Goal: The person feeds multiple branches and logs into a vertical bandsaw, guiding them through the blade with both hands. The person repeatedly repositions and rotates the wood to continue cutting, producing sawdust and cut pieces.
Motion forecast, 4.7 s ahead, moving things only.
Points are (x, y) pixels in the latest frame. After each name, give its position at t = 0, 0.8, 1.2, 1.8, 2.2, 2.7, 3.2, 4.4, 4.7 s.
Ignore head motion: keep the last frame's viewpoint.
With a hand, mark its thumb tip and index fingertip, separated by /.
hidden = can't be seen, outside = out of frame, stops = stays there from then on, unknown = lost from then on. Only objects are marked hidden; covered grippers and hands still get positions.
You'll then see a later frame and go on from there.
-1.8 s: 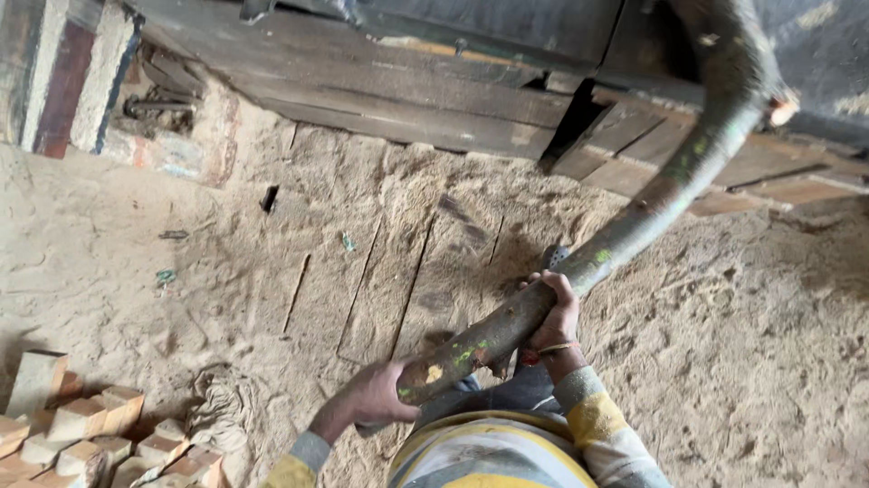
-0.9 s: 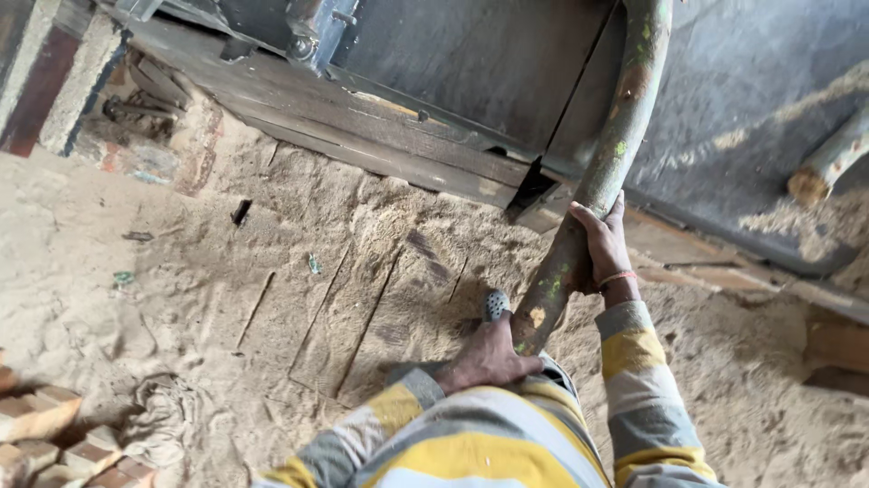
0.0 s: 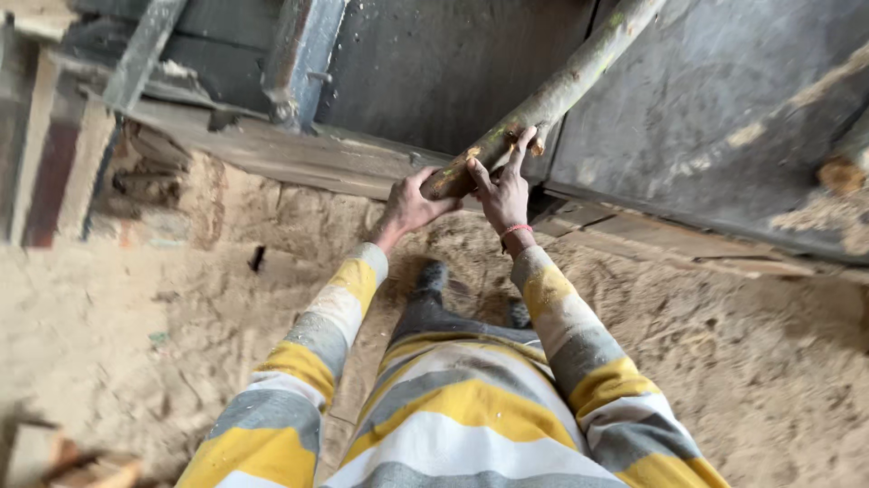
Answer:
thick curved mossy log: (550, 102) (530, 108) (518, 84) outside stops
curved gray branch with a short fork: (849, 156) (849, 156) (849, 156) (849, 156) outside (616, 139) (500, 128) outside outside
left hand: (458, 208)/(445, 174) (456, 187)/(435, 155) (462, 146)/(440, 114) (468, 89)/(424, 74) (512, 199)/(482, 160) (521, 259)/(515, 225) (479, 227)/(474, 190) (580, 230)/(581, 220) (674, 282)/(668, 274)
right hand: (473, 164)/(538, 134) (478, 139)/(547, 113) (485, 125)/(545, 101) (781, 207)/(798, 207) (764, 176)/(834, 180) (521, 252)/(585, 223) (485, 180)/(524, 160) outside (823, 263)/(841, 268)

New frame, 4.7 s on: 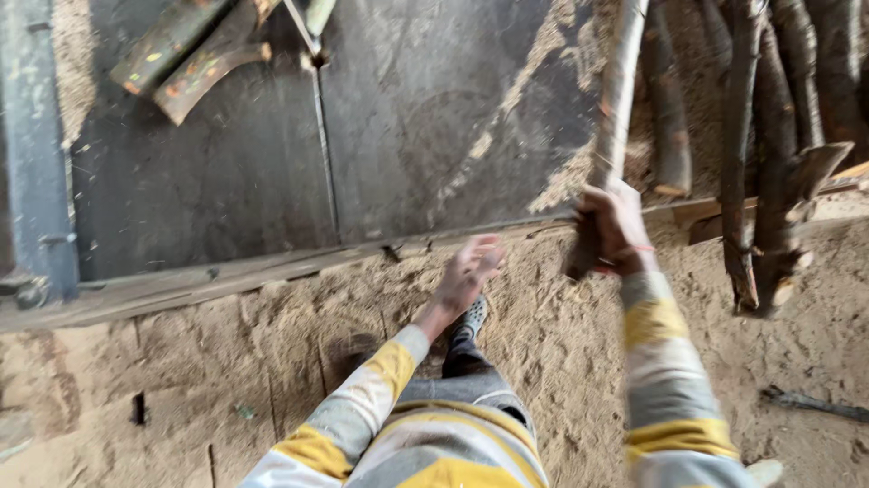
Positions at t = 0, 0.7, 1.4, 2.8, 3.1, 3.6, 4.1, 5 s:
smooth reddish-brown branch: (615, 122) (339, 229) (306, 191) (416, 93) (440, 115) (476, 32) stops
straight pale knotted branch: (665, 102) (665, 102) (665, 102) (665, 102) (665, 102) (700, 55) (495, 144) (244, 268)
left hand: (491, 249)/(494, 241) (326, 422)/(322, 395) (321, 328)/(337, 324) (494, 208)/(447, 156) (491, 240)/(466, 192) (484, 203)/(470, 168) (461, 292)/(451, 268) (381, 378)/(328, 315)
right hand: (595, 182)/(610, 181) (324, 358)/(324, 365) (308, 266)/(311, 278) (455, 153)/(450, 121) (482, 194)/(486, 173) (673, 171)/(723, 123) (456, 286)/(455, 267) (353, 321)/(366, 309)

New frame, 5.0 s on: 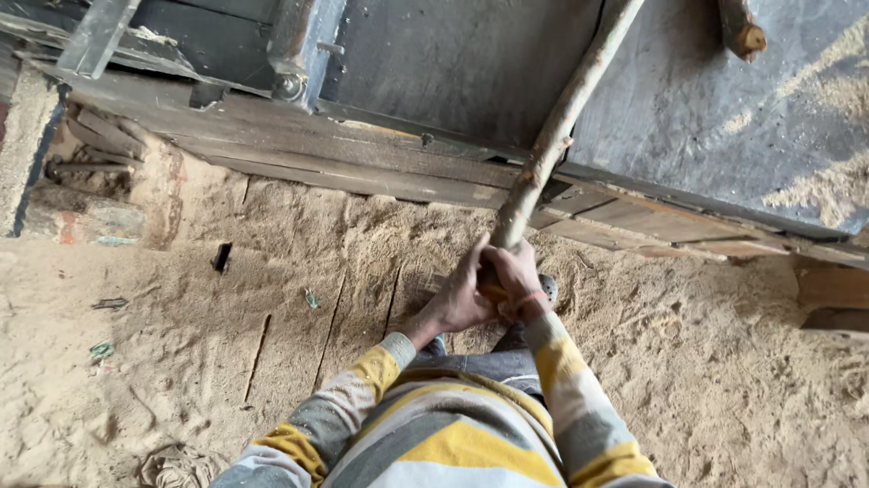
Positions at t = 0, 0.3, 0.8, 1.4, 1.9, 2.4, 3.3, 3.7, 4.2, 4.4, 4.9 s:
straight pale knotted branch: (559, 133) (568, 105) (639, 37) (706, 15) outside outside hidden hidden hidden hidden hidden
thin crooked gray branch: outside outside outside outside outside outside outside (590, 183) (438, 212) (439, 186) (454, 160)
left hand: (509, 311)/(482, 232) (496, 273)/(471, 209) (531, 204)/(507, 129) (633, 182)/(622, 116) (633, 119)/(639, 60) (678, 142)/(640, 112) (666, 266)/(649, 251) (444, 341)/(439, 312) (403, 370)/(390, 340) (410, 354)/(400, 351) (427, 334)/(410, 327)
right hand: (486, 250)/(495, 244) (480, 217)/(482, 218) (512, 149)/(508, 161) (619, 149)/(654, 121) (637, 82)/(672, 57) (687, 161)/(669, 166) (666, 197)/(664, 205) (465, 260)/(471, 271) (433, 283)/(436, 288) (427, 276)/(428, 278) (440, 249)/(446, 252)

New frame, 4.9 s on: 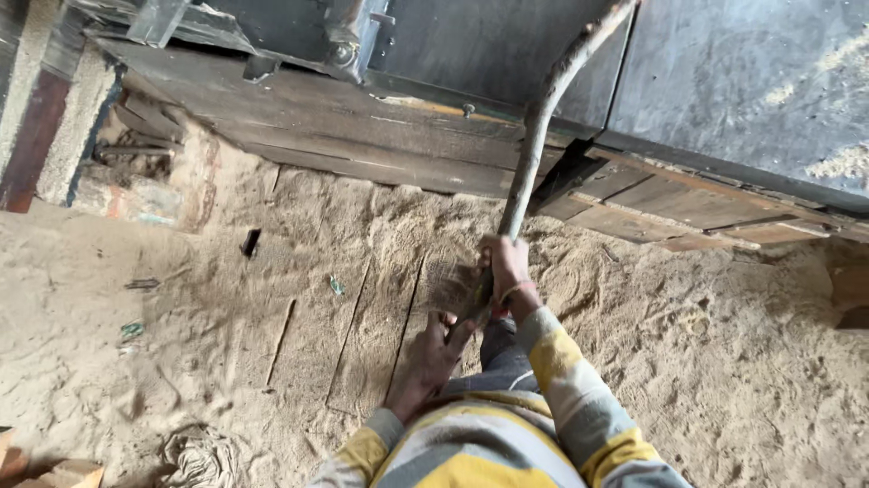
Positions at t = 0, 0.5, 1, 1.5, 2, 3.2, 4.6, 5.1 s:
thin crooked gray branch: (535, 136) (582, 75) (688, 77) (776, 24) (754, 6) hidden hidden hidden
thick knobby forked brown branch: outside outside outside outside outside outside (840, 134) (511, 262)
left hand: (472, 327)/(450, 322) (531, 226)/(513, 243) (635, 222)/(663, 259) (709, 159)/(746, 189) (635, 147)/(613, 157) (566, 31)/(536, 17) (586, 313)/(572, 290) (396, 430)/(397, 388)
right hand: (483, 243)/(490, 246) (534, 133)/(535, 144) (637, 172)/(675, 125) (680, 122)/(708, 83) (622, 114)/(651, 79) (712, 109)/(704, 120) (635, 236)/(627, 225) (441, 344)/(469, 319)

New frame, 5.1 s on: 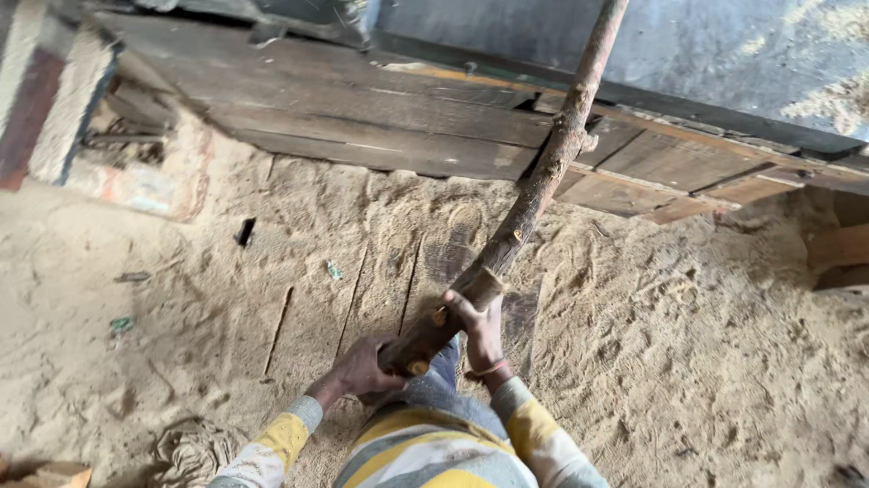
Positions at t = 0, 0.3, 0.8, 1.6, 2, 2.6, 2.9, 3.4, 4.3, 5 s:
thick knobby forked brown branch: (539, 190) (490, 229) (502, 210) (680, 113) (742, 20) (640, 95) (664, 62) outside outside hidden
left hand: (406, 386)/(405, 346) (386, 390)/(396, 358) (430, 324)/(426, 301) (615, 303)/(598, 223) (666, 190)/(644, 110) (508, 325)/(492, 269) (624, 240)/(587, 175) (737, 145)/(682, 128) (782, 53)/outside (817, 128)/(793, 105)
right hand: (453, 297)/(478, 277) (415, 294)/(484, 272) (466, 231)/(490, 208) (626, 192)/(671, 176) (678, 81)/(709, 72) (520, 235)/(551, 207) (609, 157)/(644, 139) (693, 79)/(748, 30) outside outside

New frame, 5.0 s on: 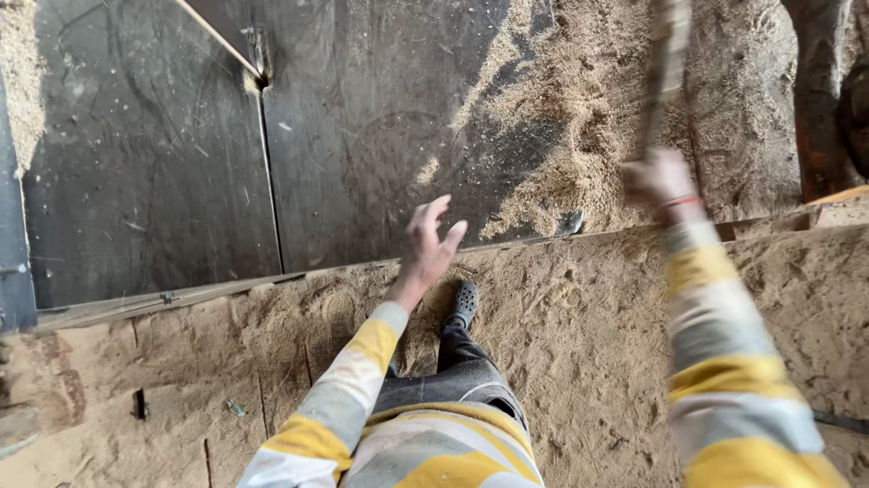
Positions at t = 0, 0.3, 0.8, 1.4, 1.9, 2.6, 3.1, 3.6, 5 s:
slender gray-brown branch: (663, 81) (437, 159) (229, 260) (215, 219) (222, 199) (211, 178) (291, 141) (329, 103) (398, 6)
left hand: (459, 217)/(443, 193) (432, 253)/(426, 244) (272, 367)/(254, 323) (263, 331)/(243, 292) (251, 324)/(231, 287) (259, 250)/(264, 247) (387, 220)/(361, 182) (417, 197)/(388, 154) (528, 226)/(516, 176)
right hand: (623, 166)/(625, 169) (393, 292)/(409, 275) (265, 368)/(266, 369) (265, 333)/(267, 332) (266, 317)/(261, 316) (253, 289)/(274, 274) (375, 237)/(372, 196) (404, 202)/(398, 158) (776, 184)/outside

